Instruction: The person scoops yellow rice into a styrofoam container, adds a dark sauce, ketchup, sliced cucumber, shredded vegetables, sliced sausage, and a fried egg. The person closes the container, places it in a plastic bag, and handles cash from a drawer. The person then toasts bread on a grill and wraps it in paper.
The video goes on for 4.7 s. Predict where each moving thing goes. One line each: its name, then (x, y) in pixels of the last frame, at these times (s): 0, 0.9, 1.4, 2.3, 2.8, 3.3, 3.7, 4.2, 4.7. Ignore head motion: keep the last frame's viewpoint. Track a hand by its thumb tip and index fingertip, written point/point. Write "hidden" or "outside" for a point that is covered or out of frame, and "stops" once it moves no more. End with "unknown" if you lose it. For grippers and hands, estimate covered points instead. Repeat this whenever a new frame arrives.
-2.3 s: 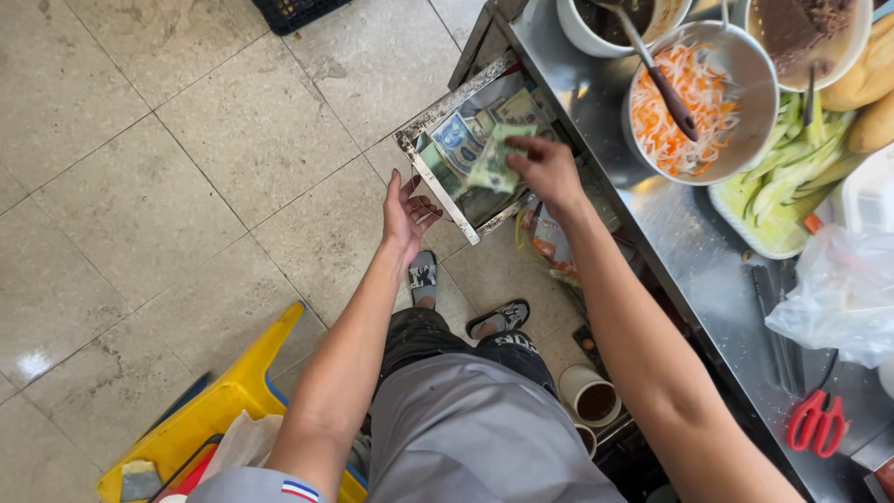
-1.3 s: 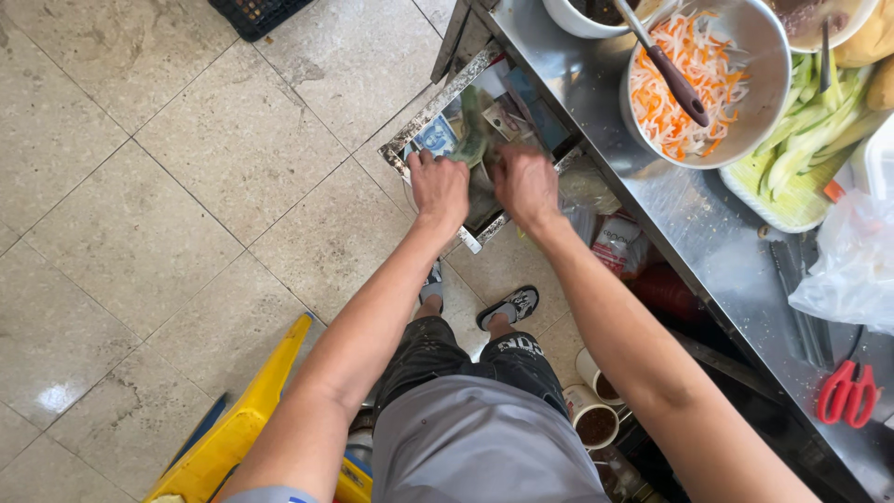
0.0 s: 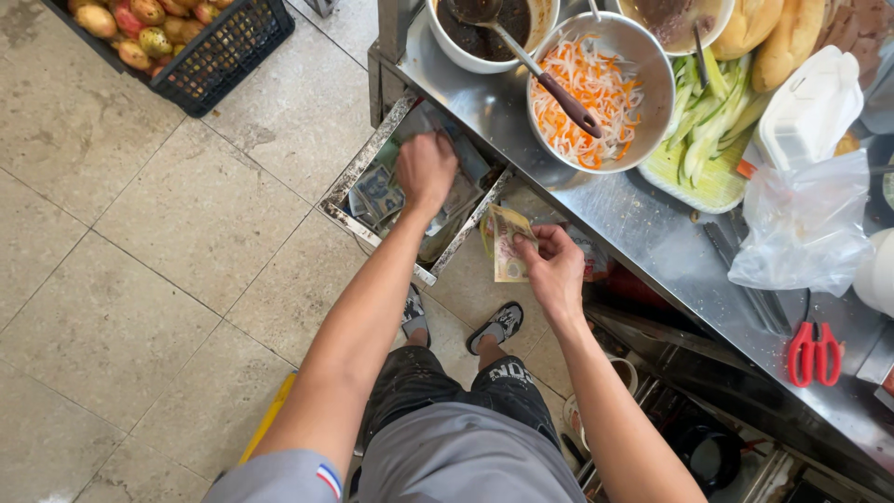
yellowish banknotes: (511, 243) outside outside hidden hidden hidden hidden hidden hidden
clear plastic bag: (802, 226) (802, 226) (802, 226) (796, 221) (743, 230) (789, 267) (774, 271) outside (806, 292)
white styrofoam container: (810, 108) (810, 108) (810, 108) (810, 108) (810, 108) (826, 113) (875, 156) (817, 224) (780, 259)
left hand: (443, 140)/(443, 148) outside outside outside (790, 222)/(773, 223) outside outside outside outside
right hand: (519, 237)/(524, 233) outside outside outside outside outside/(876, 115) outside outside/(855, 251) (782, 297)/(781, 276)

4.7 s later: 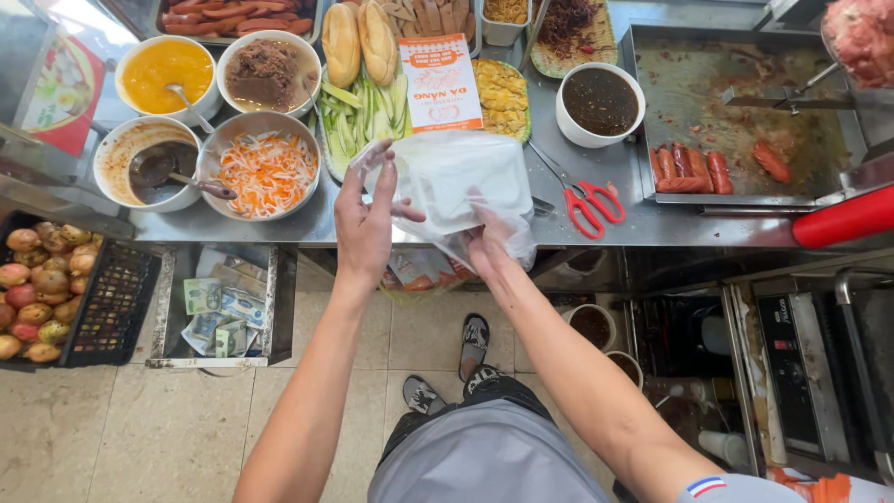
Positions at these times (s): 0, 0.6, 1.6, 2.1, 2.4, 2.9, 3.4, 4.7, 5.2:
clear plastic bag: (454, 196) (426, 215) (445, 202) (556, 127) (597, 111) (564, 132) (561, 144) stops
white styrofoam container: (468, 182) (422, 219) (432, 197) (542, 156) (566, 145) (554, 165) (541, 163) stops
metal tongs: (539, 207) (539, 207) (471, 140) (661, 19) (706, 22) (782, 150) outside outside outside
left hand: (389, 166)/(388, 141) (361, 161)/(350, 135) (376, 128)/(382, 144) (523, 40)/(492, 47) (580, 67)/(562, 60) (587, 160)/(575, 143) (893, 306)/(882, 310) outside outside
right hand: (476, 205)/(475, 192) (434, 204)/(436, 216) (492, 188)/(503, 182) (631, 91)/(635, 90) (664, 98)/(671, 79) (728, 191)/(736, 184) (838, 428)/(811, 432) outside outside

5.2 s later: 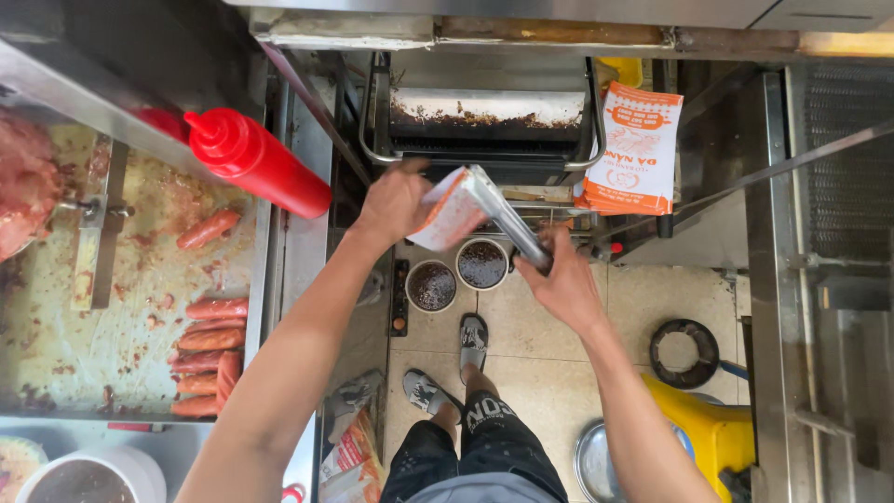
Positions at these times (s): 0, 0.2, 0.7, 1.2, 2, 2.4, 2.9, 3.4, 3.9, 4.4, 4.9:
metal tongs: (506, 219) (507, 238) (454, 124) (440, 177) (495, 374) outside outside (453, 314) (640, 128) (659, 176) (500, 172)
sandwich press lid: (485, 101) (485, 113) hidden hidden (502, 119) stops
orange and white paper bag: (447, 212) (427, 186) (421, 136) (413, 79) (254, 329) outside outside hidden hidden hidden hidden
orange and white paper bag: (636, 147) (636, 147) (636, 147) (636, 147) (636, 147) (636, 147) (636, 147) (636, 147) (596, 127) (581, 218) (478, 253)
toasted baguette sandwich: hidden hidden (423, 78) (414, 145) (397, 342) outside outside hidden hidden hidden hidden
left hand: (431, 209)/(424, 198) (409, 188)/(405, 171) (400, 4)/outside (395, 37)/(387, 20) (267, 347)/(264, 352) outside outside (339, 414)/(356, 412) (546, 221)/(539, 219) (591, 213)/(593, 206) (453, 221)/(441, 221)
right hand: (514, 264)/(534, 241) (517, 272)/(526, 256) (466, 156)/(460, 155) (459, 207)/(461, 193) (560, 400)/(535, 369) outside/(389, 493) outside (470, 363)/(486, 326) (627, 172)/(642, 174) (613, 225)/(625, 214) (491, 201)/(496, 191)

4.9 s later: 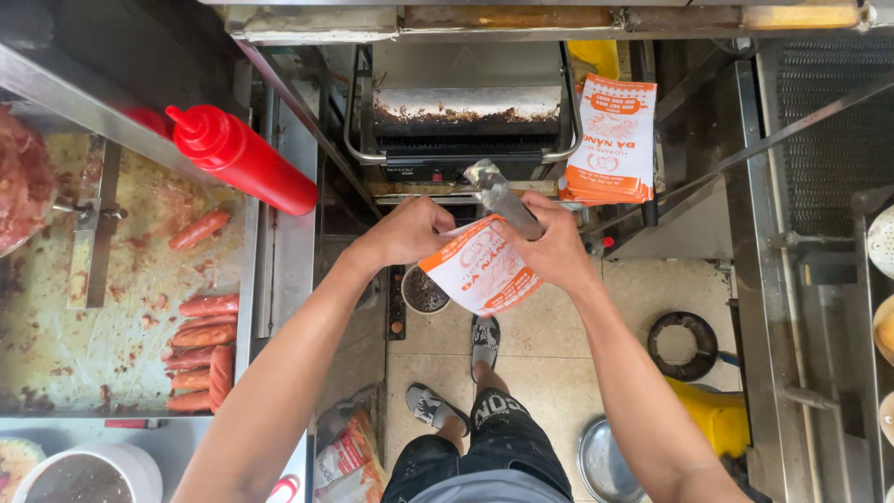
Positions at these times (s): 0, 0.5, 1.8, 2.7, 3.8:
metal tongs: (503, 198) (498, 205) (485, 318) outside (654, 92)
sandwich press lid: (465, 98) (456, 93) (480, 135) stops
orange and white paper bag: (482, 265) (399, 196) hidden outside hidden
orange and white paper bag: (613, 137) (613, 137) (613, 137) hidden (621, 94)
left hand: (457, 245)/(445, 244) (390, 180)/(384, 167) (337, 248)/(338, 239) outside (567, 185)/(568, 168)
right hand: (494, 227)/(499, 216) (505, 237)/(510, 228) (538, 357)/(520, 328) outside (643, 137)/(658, 146)

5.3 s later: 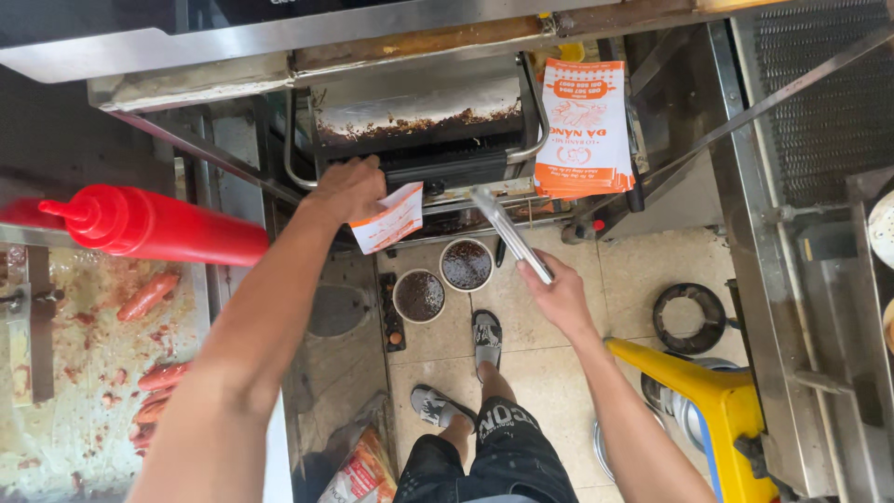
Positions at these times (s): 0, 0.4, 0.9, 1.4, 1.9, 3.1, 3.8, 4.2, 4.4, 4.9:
metal tongs: (511, 235) (482, 150) (530, 249) (470, 277) (296, 485) (107, 483) (136, 482) stops
sandwich press lid: (416, 112) (427, 105) (442, 95) (448, 163) stops
orange and white paper bag: (388, 218) (385, 104) (394, 179) (239, 369) outside outside outside outside outside outside
toasted baguette sandwich: hidden (459, 108) (495, 191) (389, 227) outside outside outside hidden hidden hidden
left hand: (381, 217)/(373, 204) (271, 37)/(326, 27) (388, 170)/(371, 169) (383, 235)/(385, 220) outside outside outside outside outside outside
right hand: (519, 265)/(525, 252) (501, 181)/(495, 181) (559, 288)/(553, 272) (528, 312)/(510, 289) (361, 474)/(327, 460) (122, 486)/(107, 460) outside outside outside outside

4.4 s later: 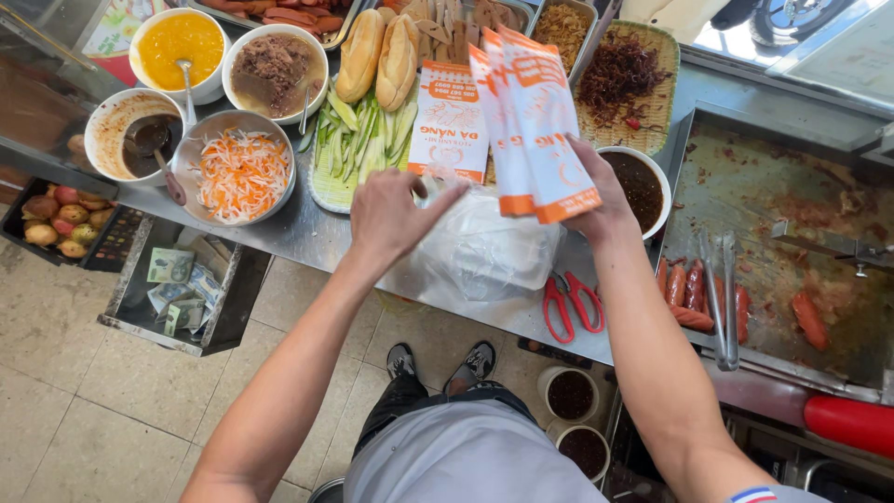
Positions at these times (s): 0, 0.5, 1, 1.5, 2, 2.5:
clear plastic bag: (482, 245) (536, 242) (519, 226) (512, 243) (519, 239) (539, 242)
orange and white paper bag: (549, 126) (710, 315) (495, 288) (499, 269) (505, 264) (493, 247)
toasted baguette sandwich: hidden hidden hidden (478, 296) (497, 299) hidden
left hand: (453, 198)/(413, 204) (510, 214)/(489, 177) (428, 161)/(436, 150) (432, 210)/(436, 179) (460, 216)/(469, 180) (477, 209)/(486, 153)
right hand: (572, 139)/(547, 134) (602, 270)/(576, 253) (530, 292)/(502, 275) (532, 281)/(525, 269) (543, 275)/(527, 263) (517, 264)/(532, 253)

